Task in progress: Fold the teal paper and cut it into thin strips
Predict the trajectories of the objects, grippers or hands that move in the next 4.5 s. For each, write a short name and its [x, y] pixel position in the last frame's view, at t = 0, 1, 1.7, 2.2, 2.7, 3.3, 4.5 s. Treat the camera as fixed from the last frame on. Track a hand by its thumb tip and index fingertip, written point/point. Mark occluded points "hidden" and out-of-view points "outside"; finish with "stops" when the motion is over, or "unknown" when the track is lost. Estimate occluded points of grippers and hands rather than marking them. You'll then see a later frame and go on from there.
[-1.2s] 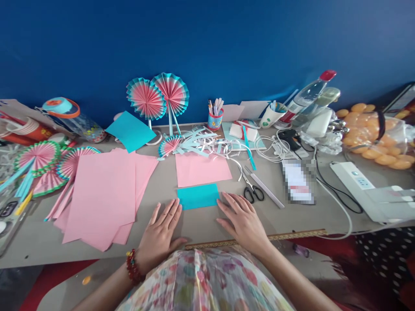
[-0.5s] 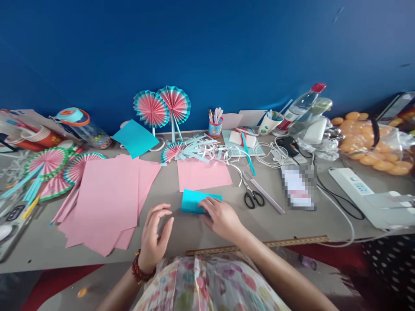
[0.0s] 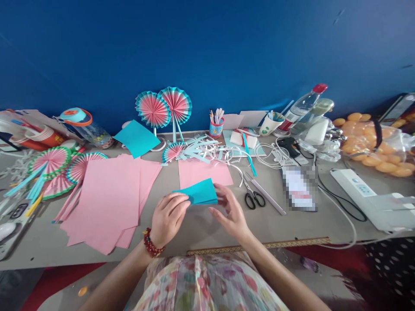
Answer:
folded teal paper: [197, 194] [198, 202] [195, 222] [195, 227] [196, 232] [198, 229] [201, 229]
left hand: [184, 207]/[192, 203] [188, 211]/[189, 213] [191, 213]/[189, 218] [192, 215]/[186, 220] [191, 217]/[190, 226] [192, 220]/[192, 223] [189, 219]/[188, 226]
right hand: [211, 208]/[215, 187] [201, 212]/[202, 213] [203, 213]/[203, 216] [199, 215]/[198, 220] [201, 219]/[201, 225] [202, 220]/[205, 221] [209, 220]/[213, 220]

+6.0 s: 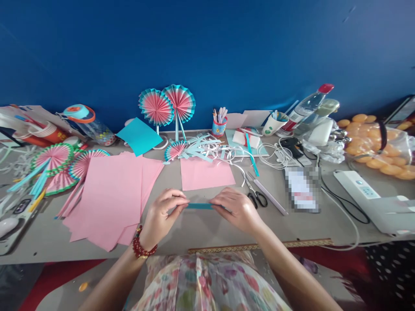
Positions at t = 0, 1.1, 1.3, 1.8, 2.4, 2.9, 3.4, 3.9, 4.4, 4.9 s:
left hand: [182, 203]/[187, 203] [185, 210]/[185, 212] [184, 208]/[183, 212] [183, 205]/[183, 209] [184, 207]/[183, 212] stops
right hand: [215, 204]/[209, 204] [200, 209]/[203, 210] [200, 208]/[203, 210] [197, 210]/[201, 208] [197, 210]/[201, 209] [197, 210]/[201, 209] [198, 210]/[201, 209] [205, 207]/[206, 210] stops

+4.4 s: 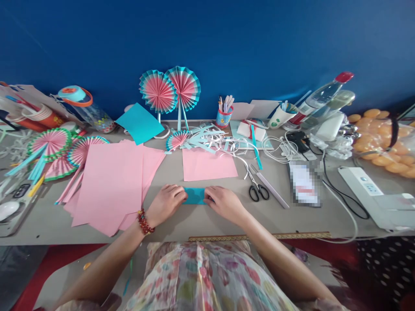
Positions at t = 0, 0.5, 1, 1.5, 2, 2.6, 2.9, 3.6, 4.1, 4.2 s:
left hand: [185, 198]/[183, 201] [185, 198]/[183, 201] [186, 202]/[198, 202] [187, 203]/[198, 201] [187, 202]/[198, 201] [187, 202]/[198, 201] [186, 202]/[198, 201] [183, 199]/[198, 201] [208, 237]/[212, 202] [204, 236]/[208, 201]
right hand: [207, 199]/[207, 200] [207, 199]/[208, 201] [209, 200]/[209, 201] [219, 197]/[219, 199] [216, 198]/[218, 200] [217, 199]/[217, 200] [217, 199]/[216, 200] [227, 214]/[216, 207] stops

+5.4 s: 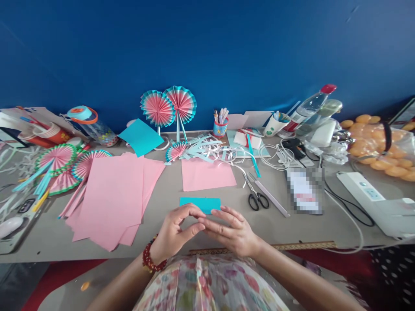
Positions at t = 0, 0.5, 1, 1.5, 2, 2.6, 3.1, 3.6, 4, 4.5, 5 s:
folded teal paper: [200, 205] [200, 205] [200, 205] [197, 206] [207, 203] [204, 210] [205, 220] [206, 223] [200, 206] [198, 208] [195, 207]
left hand: [202, 223]/[203, 221] [203, 226]/[205, 225] [196, 228]/[197, 230] [170, 209]/[173, 211] [191, 209]/[197, 208] [195, 214]/[199, 212] [195, 213]/[194, 214] [196, 212]/[194, 216] [189, 207]/[193, 208] [189, 215]/[193, 215] [188, 207]/[187, 209]
right hand: [216, 234]/[203, 231] [213, 232]/[201, 229] [212, 238]/[201, 235] [205, 211]/[203, 214] [208, 211]/[207, 209] [210, 213]/[205, 212] [214, 215]/[211, 215] [214, 216]/[212, 217] [210, 210]/[207, 209] [206, 216]/[206, 217] [202, 209]/[205, 209]

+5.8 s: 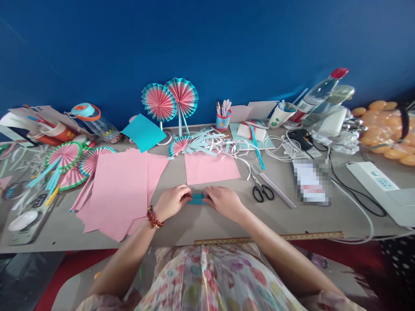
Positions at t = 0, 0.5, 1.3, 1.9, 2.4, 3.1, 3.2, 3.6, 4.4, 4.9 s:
left hand: [190, 196]/[191, 199] [189, 197]/[191, 200] [190, 197]/[191, 200] [190, 197]/[191, 199] [191, 197]/[190, 200] [191, 197]/[190, 200] [191, 197]/[190, 200] [190, 196]/[191, 199] [190, 197]/[191, 200] [198, 205]/[201, 204]
right hand: [205, 199]/[208, 197] [205, 199]/[208, 197] [205, 199]/[208, 198] [217, 198]/[217, 201] stops

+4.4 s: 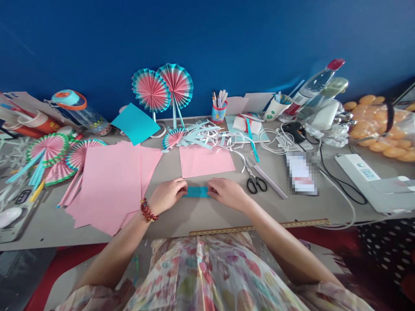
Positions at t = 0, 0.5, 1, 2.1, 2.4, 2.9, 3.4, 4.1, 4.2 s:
folded teal paper: [198, 192] [198, 192] [204, 192] [205, 191] [202, 191] [202, 192] [203, 191] [205, 196] [207, 195]
left hand: [185, 190]/[185, 193] [192, 198]/[196, 197] [197, 197]/[194, 199] [196, 198]/[203, 195] [196, 203]/[204, 196] [192, 219]/[195, 194] [189, 224]/[189, 195] [197, 201]/[200, 198] [200, 199]/[201, 200]
right hand: [211, 191]/[212, 193] [210, 192]/[212, 193] [221, 191]/[220, 193] [221, 192]/[220, 193] [213, 202]/[206, 193] [222, 208]/[213, 192] [226, 207]/[221, 190] [216, 199]/[212, 194] [216, 197]/[211, 191]

